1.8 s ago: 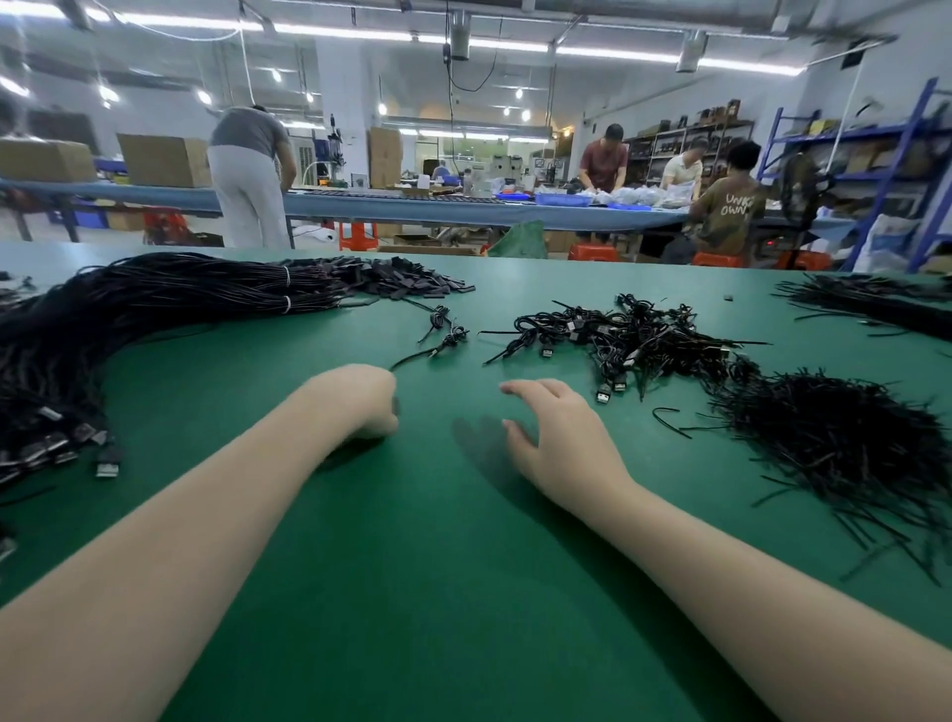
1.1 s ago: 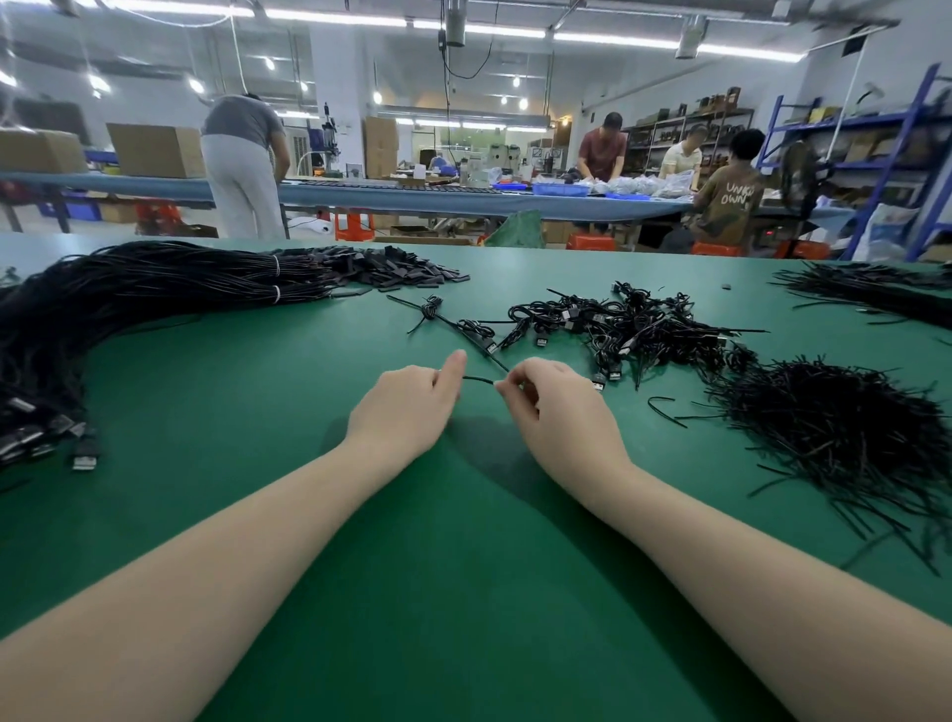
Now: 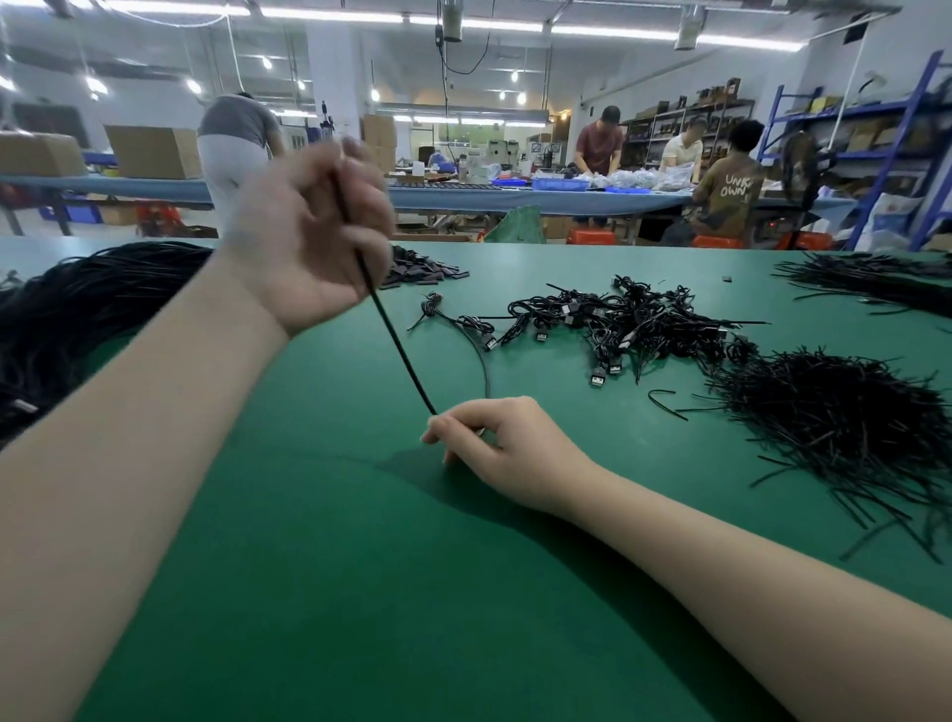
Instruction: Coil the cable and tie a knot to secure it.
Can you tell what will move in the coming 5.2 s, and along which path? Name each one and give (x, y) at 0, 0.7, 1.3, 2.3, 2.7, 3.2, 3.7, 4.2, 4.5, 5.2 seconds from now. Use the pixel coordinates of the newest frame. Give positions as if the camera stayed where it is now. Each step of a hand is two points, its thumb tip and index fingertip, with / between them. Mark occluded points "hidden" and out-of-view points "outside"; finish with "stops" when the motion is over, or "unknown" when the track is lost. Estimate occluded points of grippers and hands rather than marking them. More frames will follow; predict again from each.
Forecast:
black USB cable: (402, 350) (358, 282) (393, 263) (468, 336) (471, 345) (488, 343) (505, 346) (550, 394) (573, 394) (490, 378)
left hand: (368, 172)/(383, 177) (369, 142)/(397, 164) (412, 123)/(412, 142) (485, 276)/(499, 303) (489, 286)/(502, 322) (500, 308)/(518, 340) (475, 343)/(477, 321) (530, 400)/(500, 397) (535, 390)/(536, 392) (472, 391)/(455, 421)
right hand: (433, 417)/(428, 439) (449, 386)/(441, 414) (463, 365)/(457, 399) (476, 345)/(472, 355) (487, 319)/(457, 346) (455, 359)/(474, 373) (507, 361)/(516, 389) (544, 396)/(570, 422) (593, 394)/(601, 366) (766, 400)/(785, 398)

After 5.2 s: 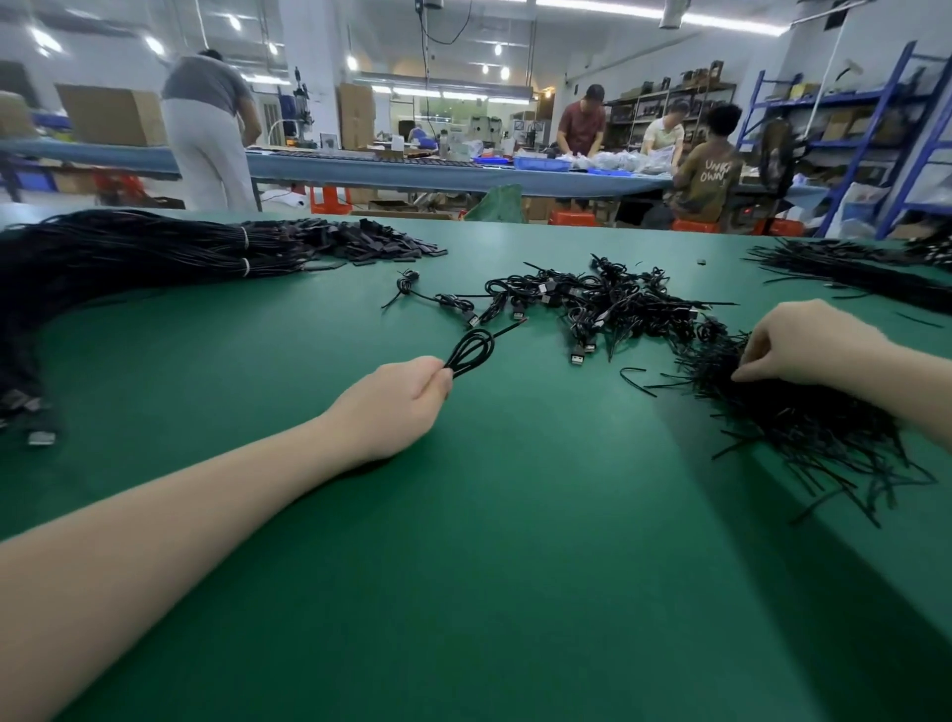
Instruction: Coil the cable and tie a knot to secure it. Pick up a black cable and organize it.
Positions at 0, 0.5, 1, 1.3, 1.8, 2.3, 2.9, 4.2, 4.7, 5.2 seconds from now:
black USB cable: (464, 356) (463, 355) (447, 363) (449, 366) (511, 393) (451, 327) (461, 336) (456, 343) (470, 344) (472, 371)
black twist tie: hidden (622, 303) (458, 389) (453, 399) (454, 376) (455, 356) (452, 361) (457, 360) hidden hidden
left hand: (446, 369)/(429, 399) (449, 364)/(423, 393) (455, 369)/(428, 389) (459, 369)/(434, 390) (485, 397)/(458, 400) (440, 338)/(443, 348) (445, 344)/(448, 358) (441, 340)/(449, 365) (447, 340)/(480, 359) (446, 386)/(472, 348)
right hand: (732, 379)/(749, 377) (639, 312)/(637, 303) (457, 361)/(455, 360) (462, 358)/(461, 357) (491, 370)/(495, 380) (459, 352)/(461, 360) (451, 368)/(450, 375) (461, 363)/(458, 370) (491, 358)/(493, 363) (490, 360)/(492, 367)

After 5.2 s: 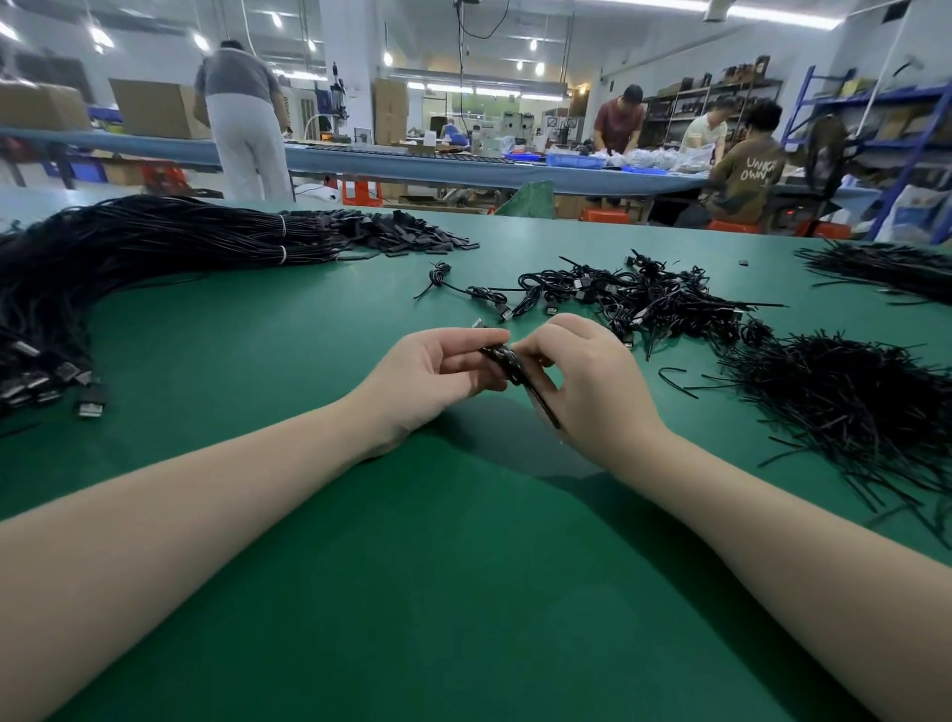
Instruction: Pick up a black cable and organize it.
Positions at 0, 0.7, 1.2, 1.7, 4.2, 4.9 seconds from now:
black USB cable: (509, 363) (476, 370) (502, 367) (482, 372) hidden hidden
left hand: (481, 378)/(510, 340) (484, 342)/(489, 323) (501, 368)/(510, 322) (482, 344)/(483, 308) unknown

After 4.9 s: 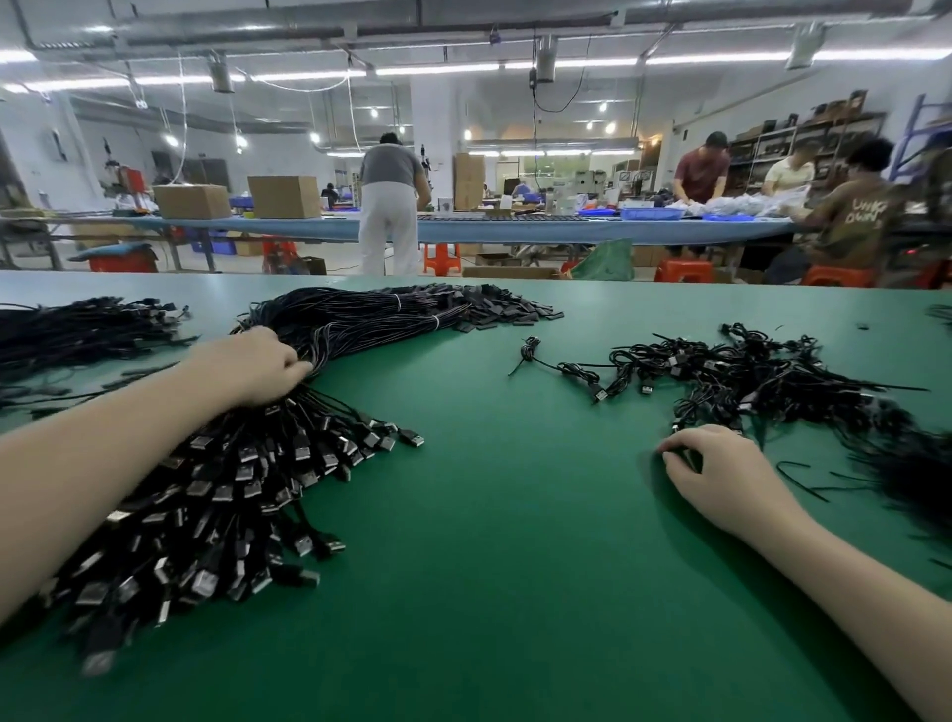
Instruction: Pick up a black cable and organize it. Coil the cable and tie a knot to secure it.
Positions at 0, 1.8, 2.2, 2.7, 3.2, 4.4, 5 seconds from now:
bundle of black USB cables: (305, 354) (367, 347) (383, 397) (361, 387) (398, 339) (557, 411) (559, 421)
left hand: (311, 362)/(289, 377) (331, 197)/(336, 203) (311, 409)/(295, 420) (344, 418)/(278, 381) (375, 362)/(350, 374) (311, 470)/(251, 472) (329, 412)/(309, 420)
right hand: (669, 453)/(655, 452) (675, 454)/(653, 458) (672, 457)/(652, 460) (668, 459)/(648, 460) (442, 354)/(434, 404) (555, 488)/(639, 481) (559, 508)/(636, 504)

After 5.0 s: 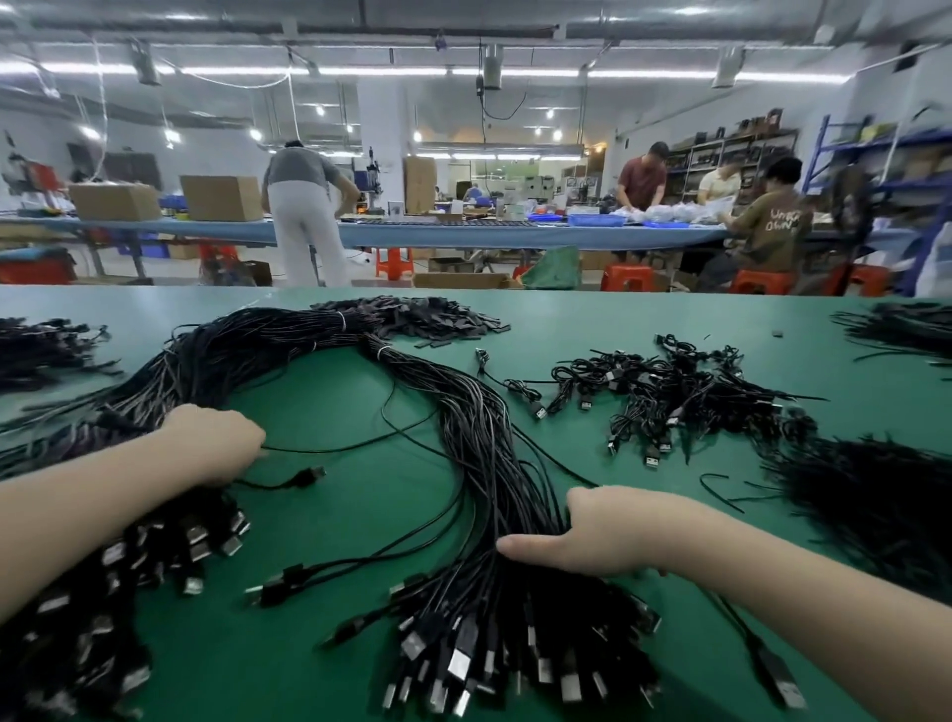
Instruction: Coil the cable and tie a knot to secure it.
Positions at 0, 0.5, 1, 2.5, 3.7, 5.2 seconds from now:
bundle of black USB cables: (491, 454) (480, 451) (329, 444) (325, 423) (302, 448) (302, 448)
black USB cable: hidden hidden hidden (391, 524) (644, 389) (549, 389)
left hand: (263, 443)/(242, 452) (386, 525)/(382, 500) (306, 470)/(276, 454) (310, 434)/(292, 423) (619, 413)/(625, 385) (531, 321)/(569, 343)
right hand: (494, 538)/(572, 523) (479, 520)/(521, 527) (241, 534)/(287, 529) (456, 481)/(484, 434) (625, 400)/(649, 389) (575, 424)/(546, 453)

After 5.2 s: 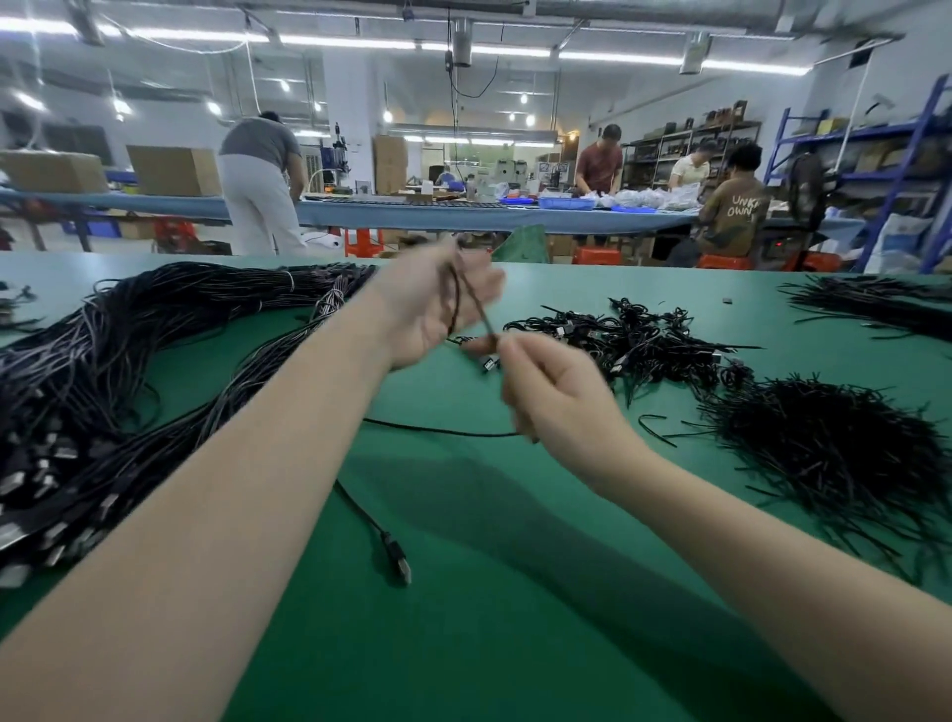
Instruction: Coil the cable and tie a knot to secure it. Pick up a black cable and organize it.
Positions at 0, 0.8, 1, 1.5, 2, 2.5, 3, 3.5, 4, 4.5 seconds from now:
black USB cable: (476, 310) (477, 284) (460, 298) (462, 370) (489, 312) (491, 326) (520, 363) (531, 341) (541, 365) (552, 442)
left hand: (465, 250)/(502, 272) (439, 238)/(474, 269) (455, 223)/(491, 253) (499, 331)/(511, 384) (479, 249)/(512, 269) (506, 271)/(530, 297) (548, 334)/(543, 381) (549, 306)/(560, 329) (540, 334)/(503, 373) (497, 410)/(541, 377)
right hand: (500, 341)/(470, 370) (505, 349)/(476, 369) (466, 386)/(428, 383) (550, 309)/(550, 352) (506, 349)/(482, 367) (503, 350)/(512, 373) (522, 364)/(518, 327) (505, 348)/(504, 364) (526, 372)/(549, 403) (527, 447)/(553, 479)

